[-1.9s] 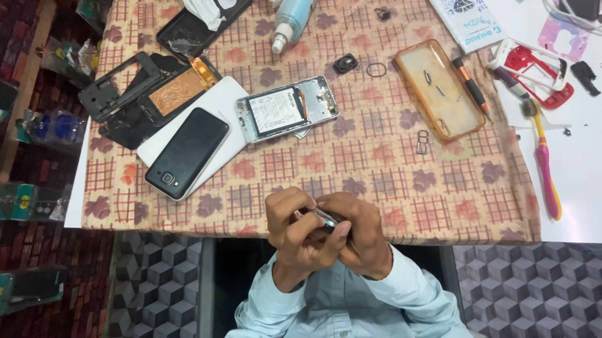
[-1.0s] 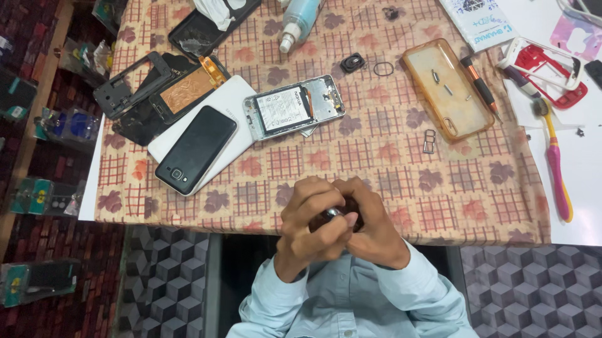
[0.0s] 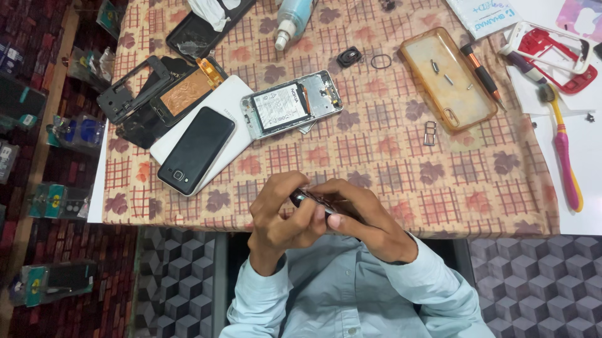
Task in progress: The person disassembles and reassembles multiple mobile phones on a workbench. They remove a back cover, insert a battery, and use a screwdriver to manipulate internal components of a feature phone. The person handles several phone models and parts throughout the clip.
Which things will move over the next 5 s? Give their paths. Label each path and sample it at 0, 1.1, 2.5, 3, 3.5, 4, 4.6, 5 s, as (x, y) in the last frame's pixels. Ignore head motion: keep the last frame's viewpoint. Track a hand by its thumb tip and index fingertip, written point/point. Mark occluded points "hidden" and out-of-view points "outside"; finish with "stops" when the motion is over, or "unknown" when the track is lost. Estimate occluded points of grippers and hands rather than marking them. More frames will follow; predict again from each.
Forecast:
black feature phone body: (322, 206) (350, 218) (346, 213) (343, 208) (337, 196) (316, 183) (320, 181) (333, 217)
black feature phone back cover: (319, 207) (350, 221) (347, 218) (350, 217) (334, 199) (312, 183) (317, 183) (327, 221)
left hand: (323, 202)/(312, 198) (355, 228)/(343, 183) (349, 206)/(341, 201) (342, 192)/(341, 208) (366, 226)/(357, 221) (357, 214)/(366, 216) (359, 218)/(359, 223) (366, 239)/(317, 193)
right hand: (335, 222)/(314, 195) (346, 198)/(323, 196) (341, 198)/(316, 181) (344, 195)/(320, 173) (349, 193)/(318, 171) (350, 195)/(323, 175) (342, 185)/(316, 158) (357, 211)/(308, 178)

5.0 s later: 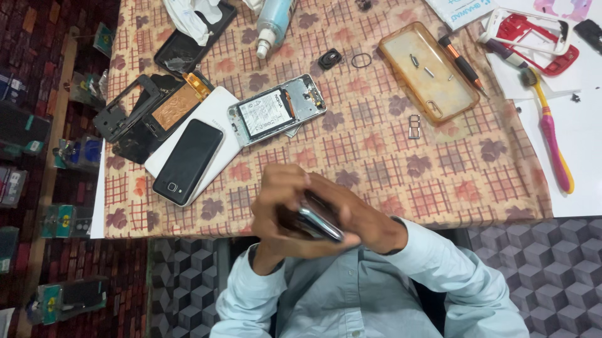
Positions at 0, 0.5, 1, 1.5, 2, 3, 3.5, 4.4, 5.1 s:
black feature phone body: (318, 220) (301, 200) (302, 187) (315, 194) (329, 171) (358, 156) (352, 159) (348, 160) (339, 159)
black feature phone back cover: (312, 224) (290, 206) (288, 197) (297, 205) (305, 188) (269, 183) (264, 173) (231, 156) (231, 156)
red and black phone battery: hidden hidden hidden hidden (333, 168) (361, 160) (356, 161) (350, 159) (344, 156)
left hand: (352, 239)/(300, 198) (335, 204)/(279, 183) (320, 176)/(291, 177) (317, 168)/(298, 170) (317, 177)/(301, 159) (274, 187)/(253, 167) (285, 196)/(264, 163) (318, 176)/(324, 138) (319, 180)/(323, 142)
right hand: (340, 213)/(295, 182) (340, 205)/(310, 178) (333, 185)/(311, 177) (329, 196)/(304, 177) (338, 171)/(316, 163) (366, 170)/(354, 135) (364, 180)/(350, 139) (391, 170)/(378, 158) (368, 167)/(356, 160)

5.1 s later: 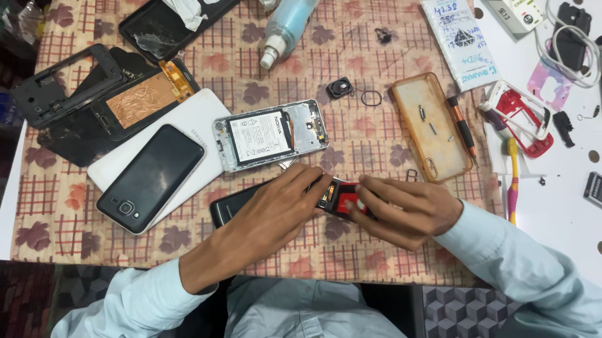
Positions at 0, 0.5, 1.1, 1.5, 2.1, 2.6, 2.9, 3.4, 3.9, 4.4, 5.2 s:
black feature phone body: (339, 198) (350, 201) (350, 201) (350, 202) (358, 218) (357, 219) (358, 222) (360, 229) (366, 228) (363, 225) (346, 208)
red and black phone battery: (350, 200) (399, 159) (381, 155) (382, 160) stops
orange and black screwdriver: (463, 128) (463, 128) (463, 128) (463, 128) (463, 128) (463, 128) (463, 128) (463, 128) (465, 124) (484, 127) hidden
left hand: (312, 217)/(325, 176) (321, 224)/(323, 181) (318, 223)/(320, 177) (315, 226)/(327, 181) (331, 232)/(341, 186) (366, 252)/(360, 186) (354, 247)/(360, 189) (345, 252)/(337, 196) (342, 258)/(337, 210) (332, 255)/(332, 206) (314, 240)/(316, 195)
right hand: (366, 211)/(359, 204) (408, 166)/(406, 141) (386, 162)/(385, 138) (389, 225)/(385, 196) (372, 245)/(375, 215) (362, 249)/(376, 218) (357, 245)/(383, 224) (398, 173)/(401, 156) (461, 120)/(463, 99) (483, 119)/(495, 91) (472, 217)/(466, 199)

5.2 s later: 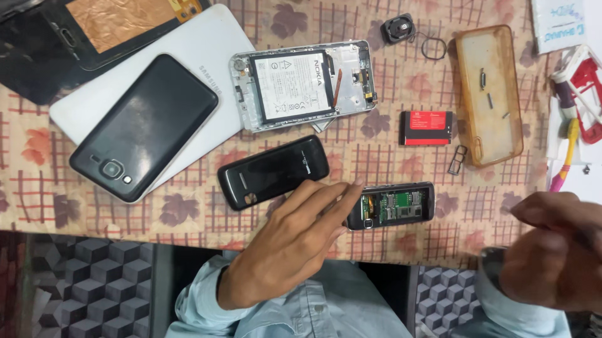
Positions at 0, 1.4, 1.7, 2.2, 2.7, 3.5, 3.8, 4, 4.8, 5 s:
black feature phone body: (391, 206) (395, 202) (393, 207) (387, 207) (390, 218) (395, 261) (393, 261) (394, 236) (400, 221) (399, 221)
left hand: (337, 232)/(355, 188) (338, 230)/(352, 177) (345, 239)/(358, 182) (414, 248)/(354, 146) (396, 249)/(374, 171) (390, 288)/(401, 269) (388, 284)/(390, 257) (378, 261)/(375, 201) (370, 248)/(368, 189) (369, 247)/(365, 192)
right hand: (544, 227)/(547, 205) (551, 140)/(566, 124) (409, 234)/(411, 218) (401, 237)/(409, 230) (401, 246)/(415, 237) (404, 260)/(435, 244) (404, 260)/(432, 244) (411, 253)/(439, 225) (590, 92)/outside (557, 100)/(578, 79)

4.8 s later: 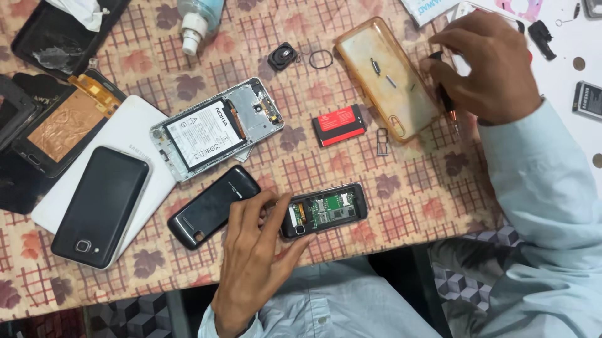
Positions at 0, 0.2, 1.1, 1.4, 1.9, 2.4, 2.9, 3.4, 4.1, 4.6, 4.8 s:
orange and black screwdriver: (444, 94) (446, 89) (472, 138) (433, 214) (416, 227) (424, 231) (414, 225) (413, 241) (413, 218) (412, 225) (415, 237)
left hand: (308, 240)/(287, 193) (307, 240)/(285, 196) (296, 243)/(288, 196) (295, 241)/(291, 194) (307, 238)/(302, 195) stops
right hand: (434, 64)/(440, 43) (422, 75)/(426, 56) (472, 129)/(492, 112) (434, 207)/(461, 199) (411, 230)/(452, 219) (412, 233)/(453, 227) (380, 226)/(432, 224) (378, 231)/(403, 218) (378, 231)/(428, 207) (380, 235)/(427, 223) (386, 226)/(422, 227)

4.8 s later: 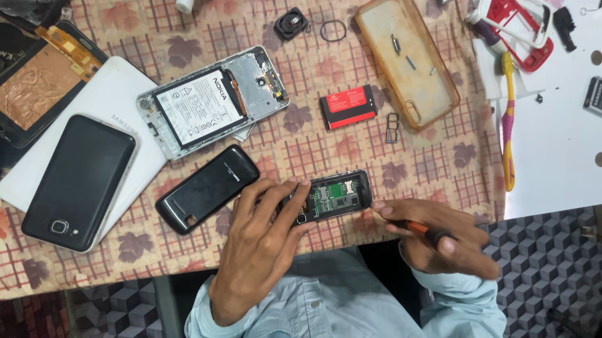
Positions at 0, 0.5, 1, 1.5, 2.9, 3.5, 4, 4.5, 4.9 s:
orange and black screwdriver: (412, 226) (411, 225) (417, 222) (411, 224) (411, 219) (406, 217) (415, 215) (412, 217) (433, 220)
right hand: (392, 218)/(438, 223) (394, 221)/(441, 230) (413, 227)/(449, 225) (377, 217)/(450, 237) (378, 213)/(451, 224) (393, 224)/(438, 220) (377, 215)/(457, 219) (383, 222)/(446, 222) (400, 213)/(471, 221)

